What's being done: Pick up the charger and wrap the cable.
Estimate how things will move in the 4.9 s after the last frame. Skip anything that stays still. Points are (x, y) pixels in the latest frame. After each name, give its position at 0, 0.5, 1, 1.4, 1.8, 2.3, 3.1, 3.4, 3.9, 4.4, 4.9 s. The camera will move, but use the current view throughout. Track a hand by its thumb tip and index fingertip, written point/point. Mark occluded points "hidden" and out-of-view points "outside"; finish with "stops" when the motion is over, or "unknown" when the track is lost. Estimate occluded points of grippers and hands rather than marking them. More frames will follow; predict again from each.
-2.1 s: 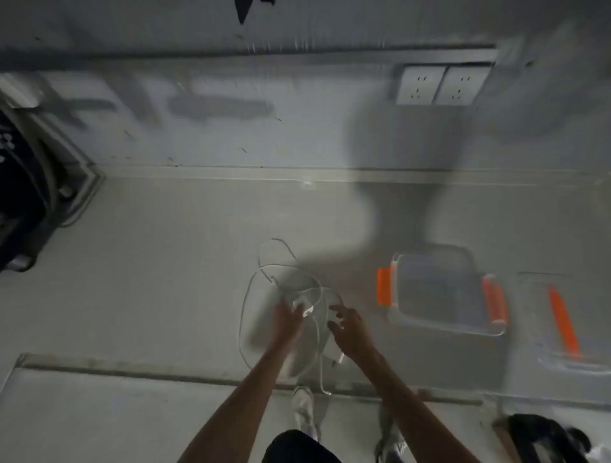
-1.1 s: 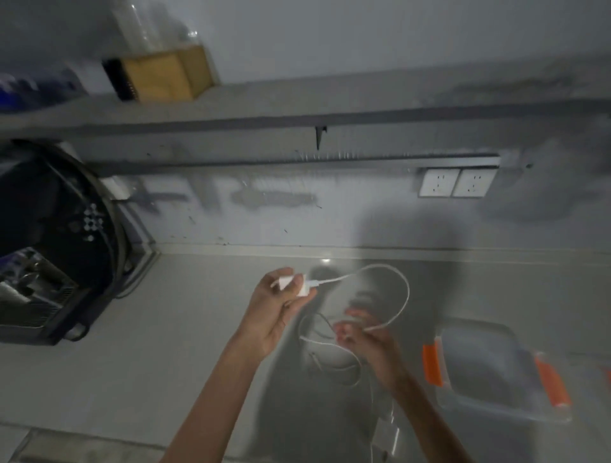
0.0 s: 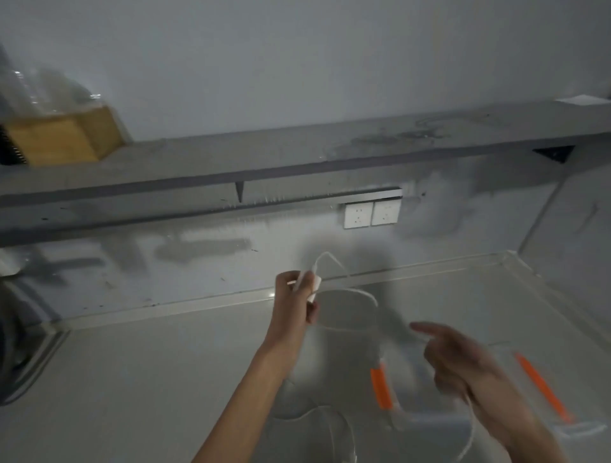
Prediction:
small white charger with cable: (309, 285) (464, 297) (570, 248) (523, 219) (564, 214) (586, 229) (510, 167) (491, 182) (566, 203) (579, 229) (529, 192)
left hand: (312, 275)/(309, 278) (465, 288)/(459, 286) (588, 252)/(572, 238) (508, 218)/(490, 220) (536, 216)/(527, 218) (557, 232)/(556, 219) (521, 171)/(518, 162) (475, 187)/(465, 180) (551, 202)/(567, 187) (580, 220)/(584, 223) (531, 201)/(544, 191)
right hand: (425, 347)/(410, 335) (498, 320)/(484, 302) (554, 247)/(549, 251) (592, 304)/(565, 286) outside/(610, 247) outside (514, 220)/(511, 229) (546, 245)/(527, 242) (579, 163)/(578, 159) (563, 186)/(569, 185) (534, 237)/(526, 243)

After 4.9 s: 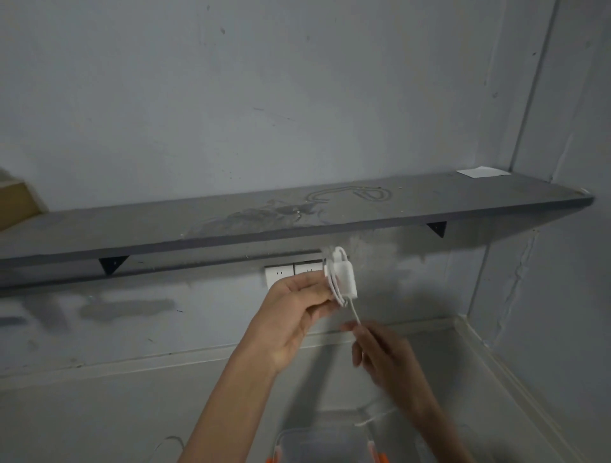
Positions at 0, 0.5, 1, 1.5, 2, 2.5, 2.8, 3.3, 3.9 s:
small white charger with cable: (342, 280) (355, 310) (393, 343) (307, 265) (364, 352) (351, 356) (328, 313) (342, 339) (352, 335)
left hand: (332, 292)/(346, 281) (345, 313)/(352, 310) (382, 335)/(396, 317) (297, 273)/(301, 259) (354, 346)/(371, 336) (344, 349)/(361, 339) (316, 332)/(336, 320) (331, 344)/(339, 328) (346, 345)/(352, 323)
right hand: (357, 326)/(344, 333) (375, 337)/(370, 335) (394, 275)/(386, 274) (341, 360)/(326, 358) (371, 291)/(364, 292) (346, 306)/(340, 322) (344, 351)/(327, 359) (367, 356)/(355, 354) (373, 322)/(375, 307)

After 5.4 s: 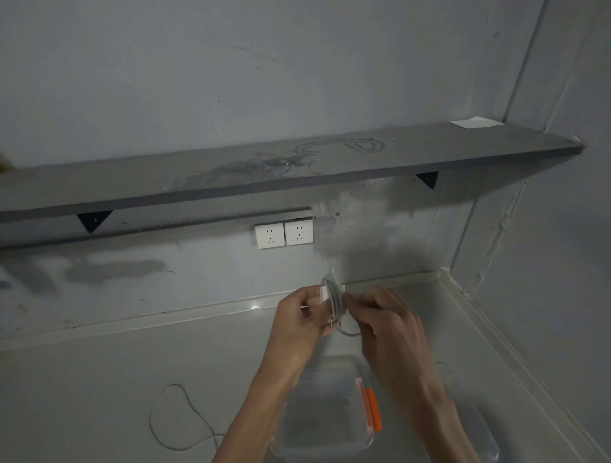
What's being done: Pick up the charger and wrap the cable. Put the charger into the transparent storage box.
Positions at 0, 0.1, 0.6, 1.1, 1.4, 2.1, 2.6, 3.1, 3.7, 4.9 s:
small white charger with cable: (333, 299) (334, 301) (327, 315) (314, 306) (313, 299) (304, 300) (322, 308) (340, 333) (358, 364) (286, 413)
left hand: (335, 298)/(342, 294) (335, 297)/(343, 297) (333, 331)/(350, 326) (322, 304)/(322, 290) (332, 294)/(323, 284) (309, 298)/(309, 291) (321, 313)/(327, 300) (328, 327)/(351, 320) (326, 339)/(357, 351) (273, 447)/(266, 417)
right hand: (362, 321)/(346, 300) (361, 317)/(346, 297) (333, 306)/(328, 286) (332, 304)/(326, 299) (323, 297)/(329, 277) (307, 264)/(300, 259) (331, 263)/(327, 267) (339, 286)/(323, 291) (356, 367)/(350, 349) (303, 422)/(304, 421)

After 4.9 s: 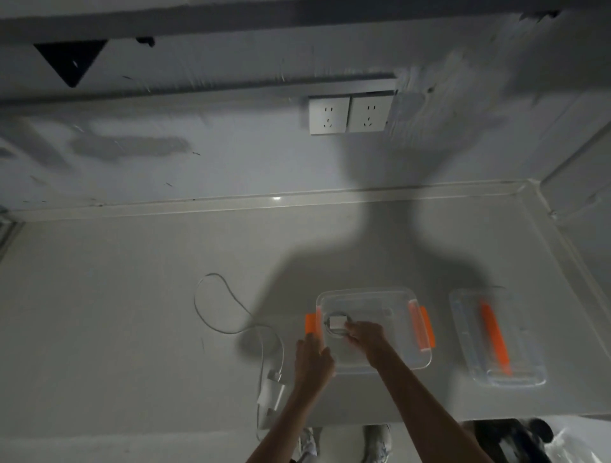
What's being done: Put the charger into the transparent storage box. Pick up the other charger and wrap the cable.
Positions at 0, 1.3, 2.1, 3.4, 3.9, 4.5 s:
small white charger with cable: (337, 324) (337, 357) (337, 357) hidden hidden hidden
large white charger with cable: (271, 392) (269, 421) hidden hidden hidden hidden
left hand: (323, 351)/(313, 321) (283, 391)/(269, 379) (203, 311)/(219, 252) unknown
right hand: (348, 326)/(349, 325) (306, 372)/(293, 370) (229, 166)/(192, 170) unknown

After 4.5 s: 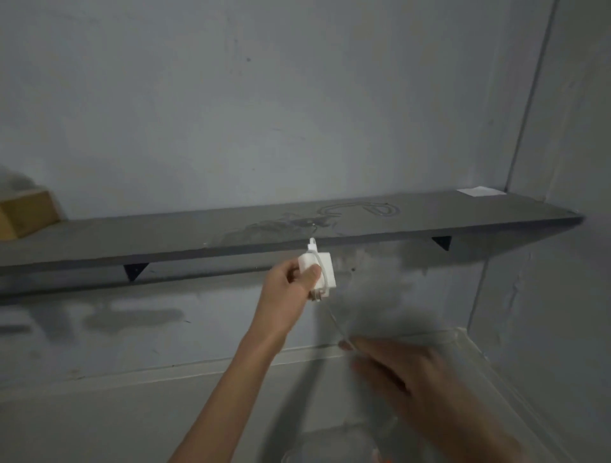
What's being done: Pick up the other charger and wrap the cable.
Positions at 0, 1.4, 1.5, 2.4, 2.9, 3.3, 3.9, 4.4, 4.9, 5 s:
large white charger with cable: (318, 272) (374, 330) (365, 310) (343, 321) (363, 329) (309, 298) (304, 305) (332, 321) (334, 324) (337, 324)
left hand: (314, 267)/(318, 265) (362, 326)/(378, 319) (357, 306)/(374, 298) (342, 316)/(350, 319) (356, 338)/(377, 302) (317, 318)/(326, 273) (302, 314)/(323, 291) (334, 323)/(344, 305) (338, 320)/(353, 315) (341, 319)/(356, 314)
right hand: (356, 360)/(339, 350) (381, 260)/(371, 263) (367, 256)/(361, 271) (372, 313)/(367, 312) (375, 304)/(363, 319) (359, 342)/(342, 306) (348, 379)/(325, 369) (355, 335)/(350, 323) (356, 332)/(342, 306) (363, 332)/(351, 292)

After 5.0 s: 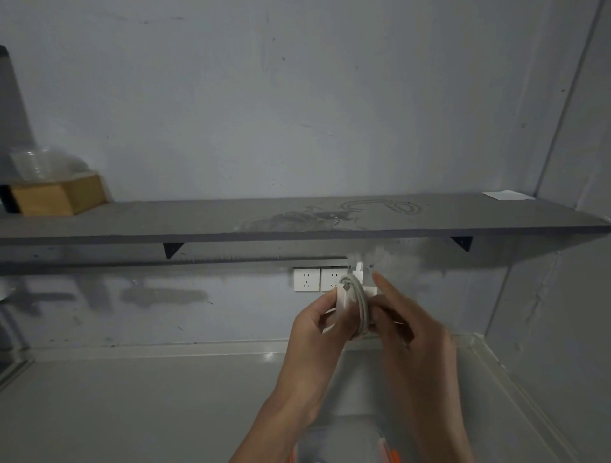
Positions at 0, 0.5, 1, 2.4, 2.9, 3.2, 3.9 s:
large white charger with cable: (356, 304) (348, 313) (346, 326) (284, 343) (292, 349) (337, 354) (366, 413)
left hand: (360, 298)/(374, 297) (351, 309)/(356, 303) (337, 320)/(344, 323) (274, 350)/(273, 325) (274, 348)/(282, 334) (310, 350)/(316, 341) (363, 420)/(351, 399)
right hand: (379, 312)/(371, 275) (340, 292)/(337, 284) (347, 291)/(349, 290) (289, 359)/(297, 324) (302, 358)/(304, 331) (351, 364)/(345, 336) (375, 419)/(368, 404)

